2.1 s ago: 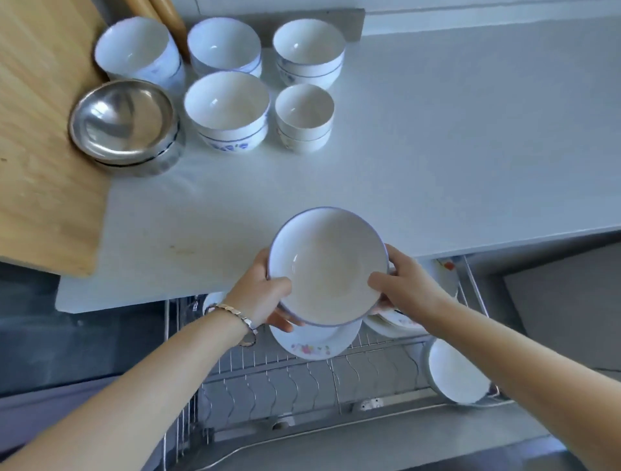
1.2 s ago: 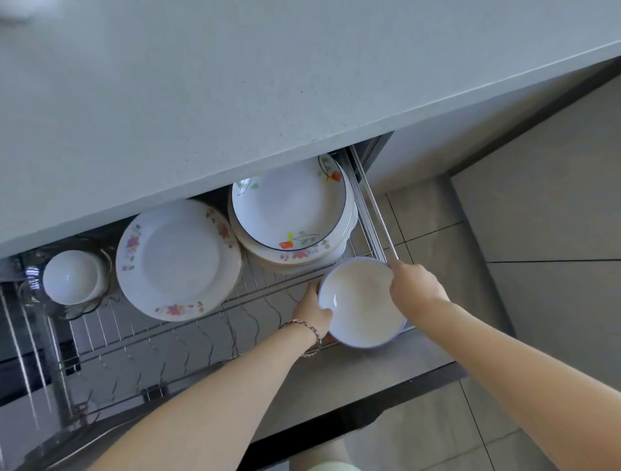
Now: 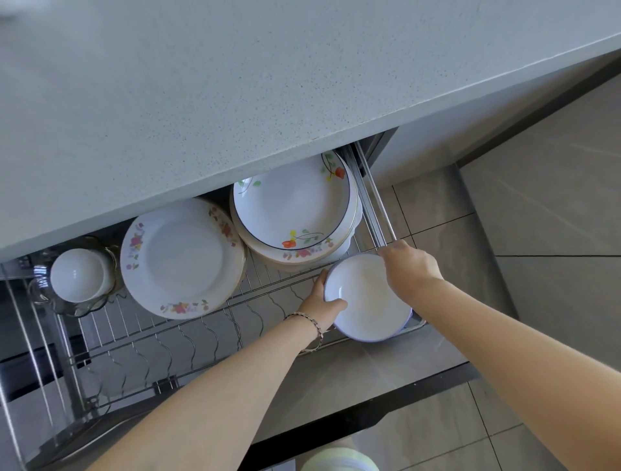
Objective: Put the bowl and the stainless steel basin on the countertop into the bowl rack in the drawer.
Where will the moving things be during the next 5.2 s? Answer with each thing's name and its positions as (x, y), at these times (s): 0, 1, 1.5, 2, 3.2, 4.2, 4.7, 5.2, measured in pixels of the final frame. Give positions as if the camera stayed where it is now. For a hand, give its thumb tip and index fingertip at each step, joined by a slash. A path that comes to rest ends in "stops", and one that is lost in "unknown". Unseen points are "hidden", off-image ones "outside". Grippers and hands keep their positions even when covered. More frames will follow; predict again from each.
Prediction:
stack of blue floral bowls: outside outside outside outside (273, 320) (289, 318) (281, 311) (281, 311)
left hand: (348, 305)/(336, 268) outside outside outside (234, 330)/(244, 305) (253, 327)/(261, 298) (220, 318)/(230, 307) outside
right hand: (401, 265)/(387, 255) outside outside outside (306, 329)/(305, 311) (302, 282)/(304, 276) (273, 283)/(275, 270) outside

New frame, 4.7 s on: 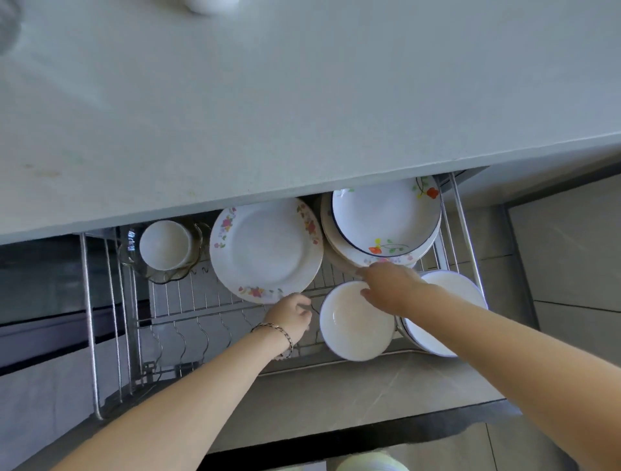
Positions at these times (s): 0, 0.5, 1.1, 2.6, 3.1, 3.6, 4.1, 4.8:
stack of small white bowls: outside outside outside (295, 338) (296, 339) (293, 337) (257, 340) (257, 340)
left hand: (306, 309)/(312, 301) (119, 156)/(147, 148) (100, 139)/(112, 124) (275, 335)/(280, 310) (270, 331)/(274, 305) (272, 333)/(263, 314) (29, 164)/(51, 145) outside
right hand: (363, 286)/(359, 275) (199, 11)/(234, 36) (212, 27)/(221, 26) (350, 298)/(341, 274) (350, 299)/(340, 276) (351, 299)/(341, 280) (141, 149)/(142, 150) (17, 36)/(28, 30)

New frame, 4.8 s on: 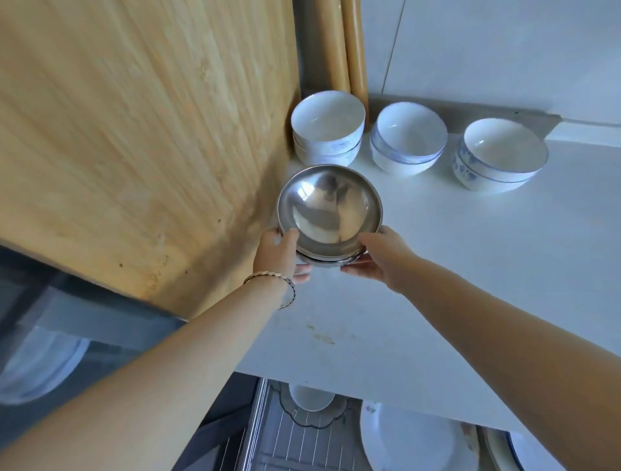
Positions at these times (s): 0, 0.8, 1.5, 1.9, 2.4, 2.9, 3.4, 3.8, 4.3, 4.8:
stack of stainless steel basins: (329, 214) outside outside outside outside outside outside stops
stack of bowls with pale blue band: (408, 138) (408, 138) (408, 138) (408, 138) (408, 138) (408, 138) (408, 138) (408, 138) (406, 139) (424, 228)
left hand: (296, 232)/(294, 231) outside outside outside outside outside (431, 375)/(433, 363) (368, 197)/(365, 184) (337, 211)/(343, 203) (393, 200)/(376, 204)
right hand: (354, 245)/(352, 236) outside outside outside outside outside (498, 423)/(475, 410) (424, 205)/(419, 211) (405, 154)/(406, 160) (445, 256)/(438, 252)

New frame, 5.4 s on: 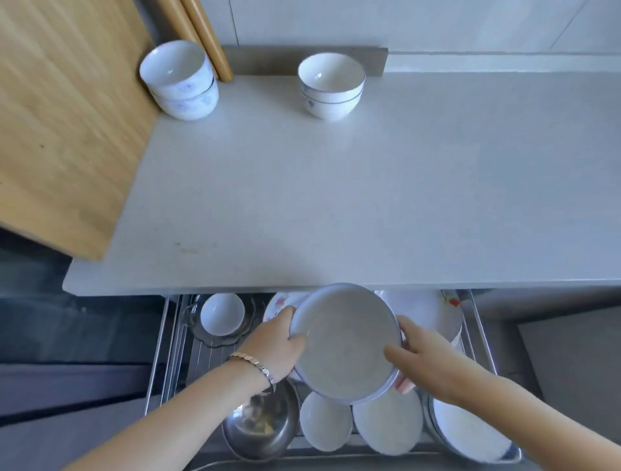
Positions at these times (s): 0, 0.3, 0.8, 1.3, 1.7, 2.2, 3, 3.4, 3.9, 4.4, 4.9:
stack of bowls with pale blue band: (344, 343) (294, 410) (258, 408) (259, 409) (260, 409) (258, 410) (259, 397) stops
stack of blue floral bowls: (331, 84) (331, 84) (331, 84) (331, 84) (331, 84) (331, 84) (331, 84) (331, 84) (335, 86) (392, 241) (414, 414)
left hand: (297, 332)/(300, 331) (255, 404)/(263, 392) (225, 407)/(225, 392) (225, 407)/(223, 388) (228, 412)/(232, 383) (235, 409)/(224, 384) (263, 212)/(270, 217) (254, 146)/(264, 145) (259, 151)/(268, 146) (353, 240)/(355, 227) (378, 410)/(378, 382)
right hand: (386, 349)/(377, 341) (331, 414)/(328, 401) (289, 410)/(292, 372) (290, 408)/(294, 371) (290, 405)/(289, 371) (283, 402)/(287, 370) (326, 222)/(320, 221) (327, 87)/(334, 104) (335, 105)/(340, 102) (426, 263)/(412, 260) (457, 413)/(437, 406)

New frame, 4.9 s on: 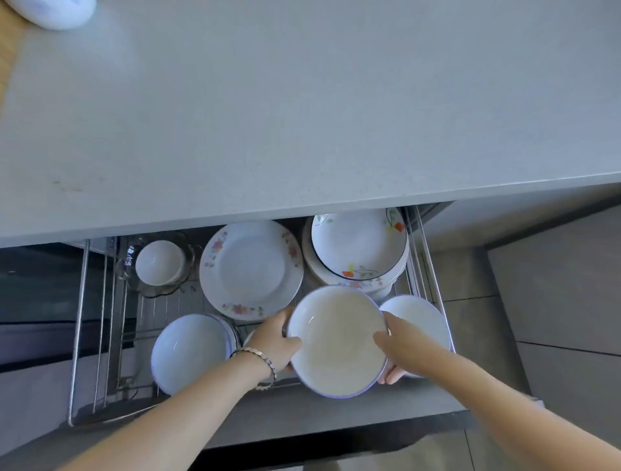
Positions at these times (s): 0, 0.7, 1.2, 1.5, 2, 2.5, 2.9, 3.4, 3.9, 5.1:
stack of blue floral bowls: (338, 341) (331, 346) (332, 344) (332, 342) (330, 320) stops
stack of pale lilac-patterned bowls: (53, 12) (53, 12) (53, 12) (53, 12) (53, 12) (53, 12) outside (91, 13) (214, 155) (328, 350)
left hand: (298, 341)/(307, 314) (295, 346)/(301, 327) (298, 336)/(300, 309) (295, 335)/(300, 314) (249, 288)/(256, 291) (3, 78)/(33, 80) (22, 77)/(37, 74) (14, 41)/(26, 46) (128, 168)/(149, 141) (296, 352)/(299, 342)
right hand: (382, 336)/(366, 332) (369, 349)/(366, 328) (357, 313)/(352, 306) (352, 312)/(352, 310) (330, 279)/(325, 277) (85, 34)/(101, 59) outside (80, 15)/(94, 17) (228, 157)/(213, 142) (366, 352)/(363, 316)

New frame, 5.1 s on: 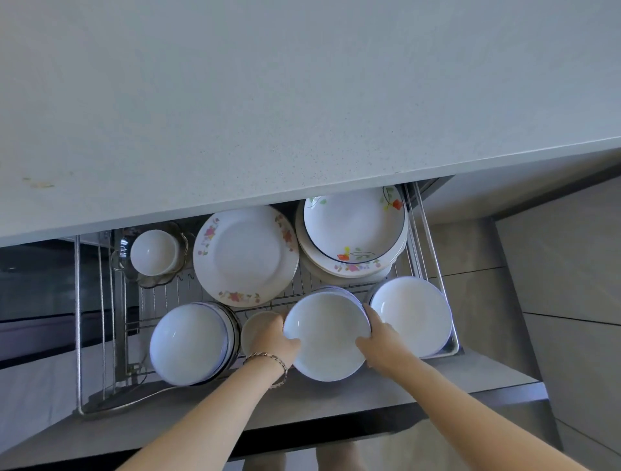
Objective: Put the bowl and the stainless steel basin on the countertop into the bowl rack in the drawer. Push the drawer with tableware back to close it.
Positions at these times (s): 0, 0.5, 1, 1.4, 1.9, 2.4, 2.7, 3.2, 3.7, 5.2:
stack of blue floral bowls: (326, 307) (326, 307) (326, 307) (313, 312) (325, 328) (327, 330) (326, 324) (332, 328) (330, 328) (323, 355)
stack of pale lilac-patterned bowls: (326, 335) (329, 335) (332, 339) (351, 346) (381, 348) (381, 352) (386, 352) (434, 308) (414, 319) (411, 354)
left hand: (292, 340)/(295, 329) (286, 318)/(294, 303) (292, 317)/(298, 299) (297, 324)/(300, 308) (293, 324)/(301, 304) (300, 308)/(315, 279) (305, 305)/(317, 289) (299, 305)/(314, 279) (303, 296)/(311, 278) (223, 454)/outside
right hand: (362, 338)/(360, 301) (364, 313)/(356, 295) (367, 321)/(362, 294) (387, 325)/(375, 302) (416, 327)/(403, 304) (416, 332)/(404, 306) (421, 334)/(409, 310) (471, 299)/(458, 283) (445, 305)/(440, 292) (336, 429)/(341, 470)

